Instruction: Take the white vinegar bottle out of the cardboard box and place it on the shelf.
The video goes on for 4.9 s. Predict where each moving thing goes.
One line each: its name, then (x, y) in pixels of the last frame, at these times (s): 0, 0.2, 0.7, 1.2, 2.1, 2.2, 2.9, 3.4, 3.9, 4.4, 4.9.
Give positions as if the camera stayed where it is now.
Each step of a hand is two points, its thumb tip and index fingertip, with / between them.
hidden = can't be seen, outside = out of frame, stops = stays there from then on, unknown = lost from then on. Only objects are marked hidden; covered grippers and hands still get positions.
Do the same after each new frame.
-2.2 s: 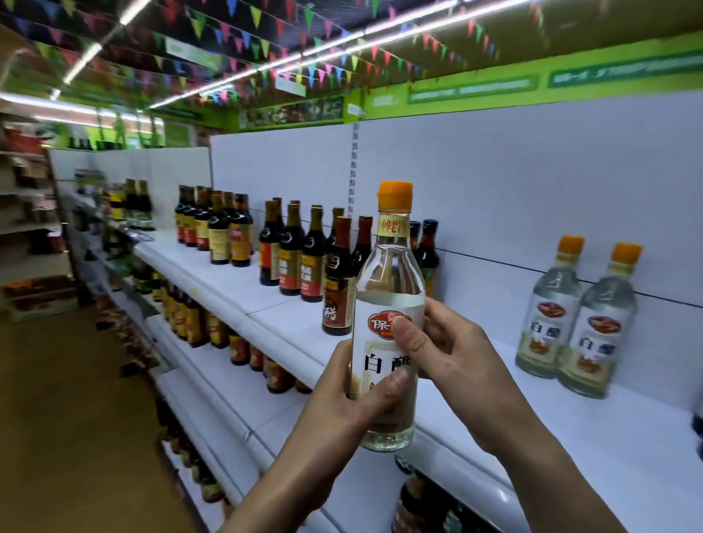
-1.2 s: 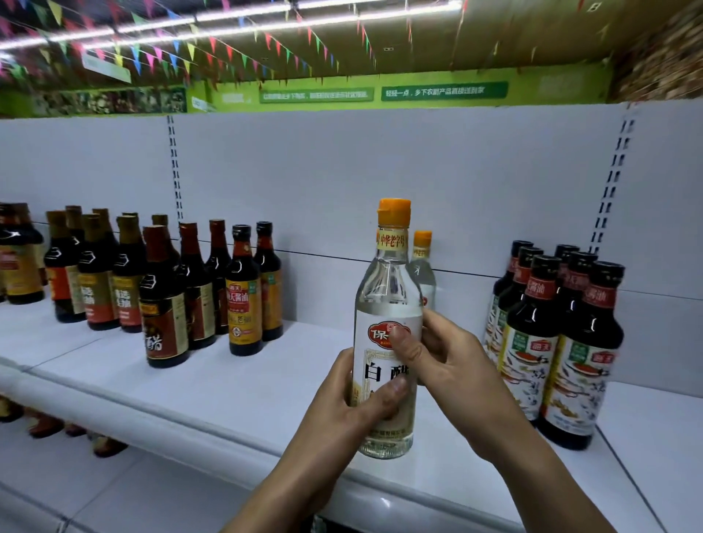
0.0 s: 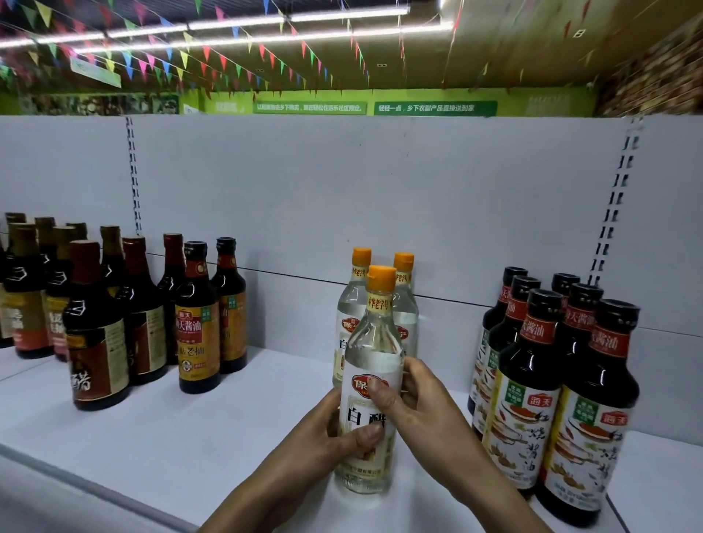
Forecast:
clear white vinegar bottle with orange cap: (371, 384) (363, 379) (356, 364) (354, 354) (347, 340) (347, 339) (344, 337) (345, 338) (345, 338) hidden hidden
left hand: (385, 424)/(380, 383) (374, 421)/(376, 383) (356, 430)/(362, 372) (352, 430)/(348, 372) (349, 403)/(338, 357) (349, 405)/(338, 356) (348, 410)/(338, 357) (331, 410)/(303, 373) (92, 515)/(53, 480) unknown
right hand: (370, 381)/(374, 359) (359, 377)/(367, 355) (341, 408)/(358, 366) (342, 425)/(356, 383) (344, 399)/(358, 377) (345, 399)/(359, 377) (350, 404)/(362, 390) (338, 403)/(331, 394) (91, 509)/(70, 487) unknown

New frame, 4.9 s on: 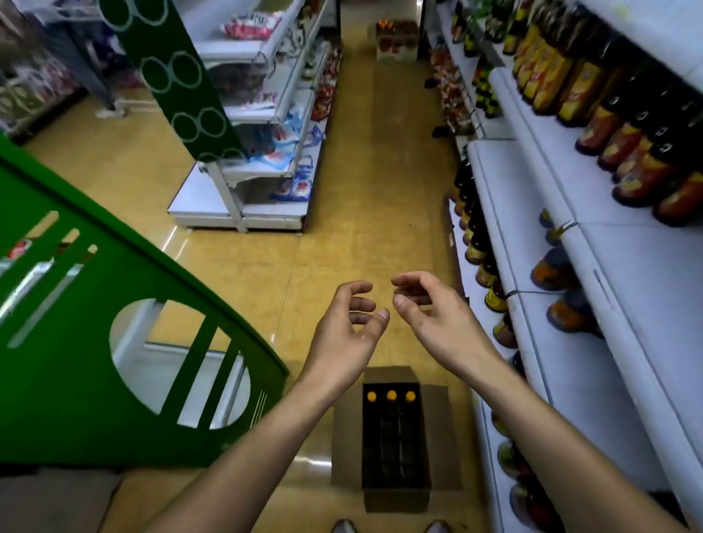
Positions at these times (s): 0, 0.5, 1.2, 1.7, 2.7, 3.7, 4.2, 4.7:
clear white vinegar bottle with orange cap: (371, 403) (371, 403) (371, 403) (371, 403) (373, 416) (383, 418) (386, 409) (392, 401)
left hand: (384, 307)/(372, 282) (396, 370)/(386, 353) (384, 404)/(376, 392) (374, 399)/(370, 379) (374, 408)/(371, 381) (388, 418)/(385, 389) (396, 400)/(385, 382) (394, 407)/(388, 383)
right hand: (396, 293)/(392, 278) (401, 360)/(395, 349) (390, 400)/(385, 392) (374, 396)/(368, 382) (369, 405)/(368, 394) (385, 389)/(380, 380) (382, 396)/(384, 370) (387, 388)/(393, 368)

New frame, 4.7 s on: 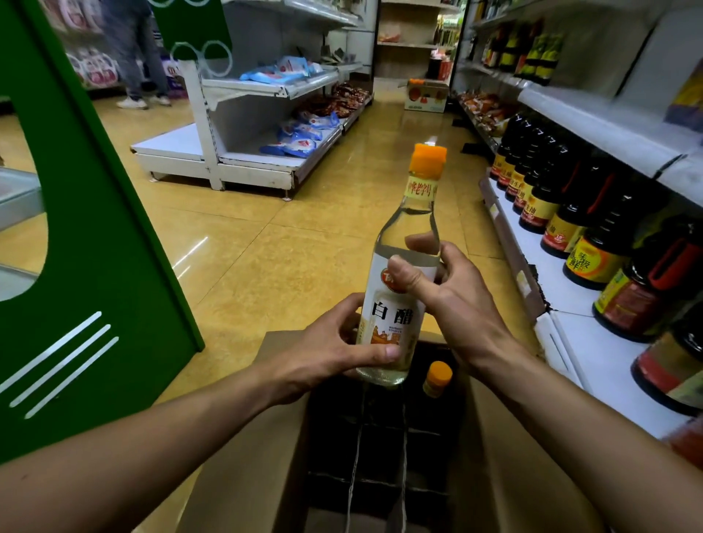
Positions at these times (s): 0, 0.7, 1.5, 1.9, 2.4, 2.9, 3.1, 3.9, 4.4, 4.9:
clear white vinegar bottle with orange cap: (402, 273) (389, 238) (413, 84) hidden hidden hidden hidden hidden hidden hidden
left hand: (401, 348)/(390, 296) (404, 298)/(388, 275) (449, 214)/(409, 204) unknown
right hand: (389, 261)/(408, 239) (373, 255)/(384, 237) (398, 101)/(397, 141) unknown

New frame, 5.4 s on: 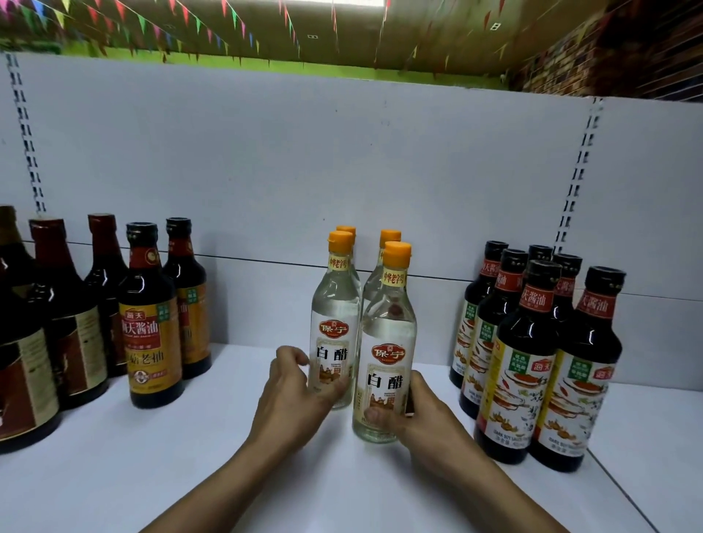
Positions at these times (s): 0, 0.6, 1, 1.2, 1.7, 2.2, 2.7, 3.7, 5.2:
clear white vinegar bottle with orange cap: (387, 347) (386, 343) (390, 338) (388, 334) (383, 329) (381, 328) (381, 327) (396, 324) hidden
left hand: (346, 370)/(308, 362) (350, 378)/(328, 353) (346, 377)/(327, 353) (345, 377)/(326, 352) (345, 378)/(327, 354) (344, 378)/(329, 353) (347, 379)/(329, 344) (340, 351)/(313, 333) unknown
right hand: (364, 409)/(382, 374) (366, 397)/(385, 374) (369, 389)/(386, 368) (369, 384)/(387, 367) (365, 378)/(385, 367) (367, 374)/(386, 364) (367, 383)/(386, 360) (373, 347)/(377, 333) unknown

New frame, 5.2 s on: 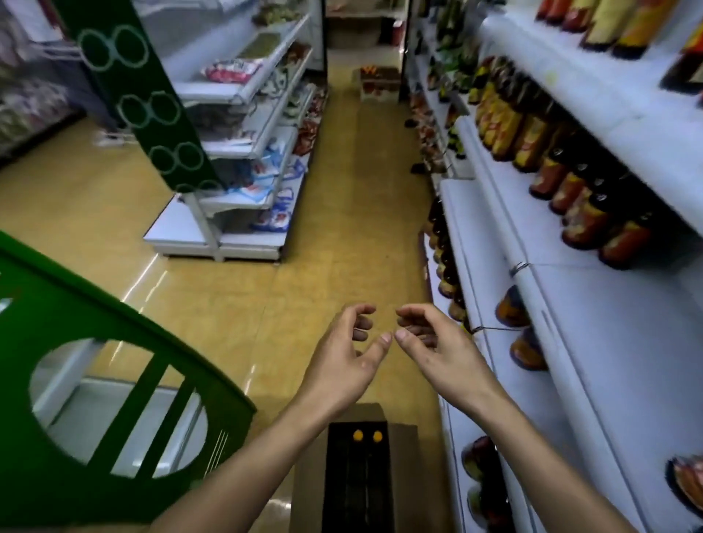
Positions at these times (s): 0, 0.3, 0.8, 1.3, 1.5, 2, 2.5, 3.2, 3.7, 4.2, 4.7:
left hand: (386, 330)/(376, 304) (373, 386)/(362, 365) (369, 433)/(362, 418) (357, 449)/(348, 428) (356, 453)/(349, 427) (360, 454)/(355, 430) (363, 459)/(356, 428) (367, 456)/(361, 429) (375, 458)/(361, 433) (374, 471)/(372, 444) (373, 453)/(364, 438)
right hand: (396, 328)/(396, 307) (386, 377)/(384, 360) (379, 420)/(377, 409) (360, 437)/(358, 425) (362, 443)/(357, 425) (354, 446)/(356, 430) (352, 442)/(355, 432) (352, 436)/(354, 432) (355, 435)/(364, 421) (357, 440)/(354, 434) (356, 444)/(359, 421)

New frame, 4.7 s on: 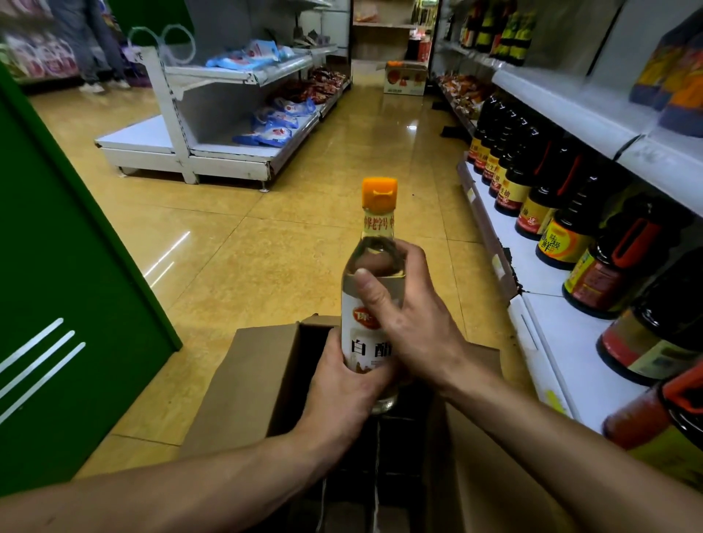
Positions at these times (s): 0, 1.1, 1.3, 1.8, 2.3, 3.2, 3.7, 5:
clear white vinegar bottle with orange cap: (373, 303) (384, 261) (384, 256) (365, 277) (345, 149) hidden hidden hidden
left hand: (406, 360)/(380, 329) (405, 335)/(380, 297) (402, 329)/(382, 293) (382, 357)/(367, 325) (375, 227)/(351, 236) unknown
right hand: (361, 275)/(375, 244) (379, 290)/(382, 249) (380, 281)/(382, 245) (362, 304)/(363, 274) (334, 157)/(346, 160) unknown

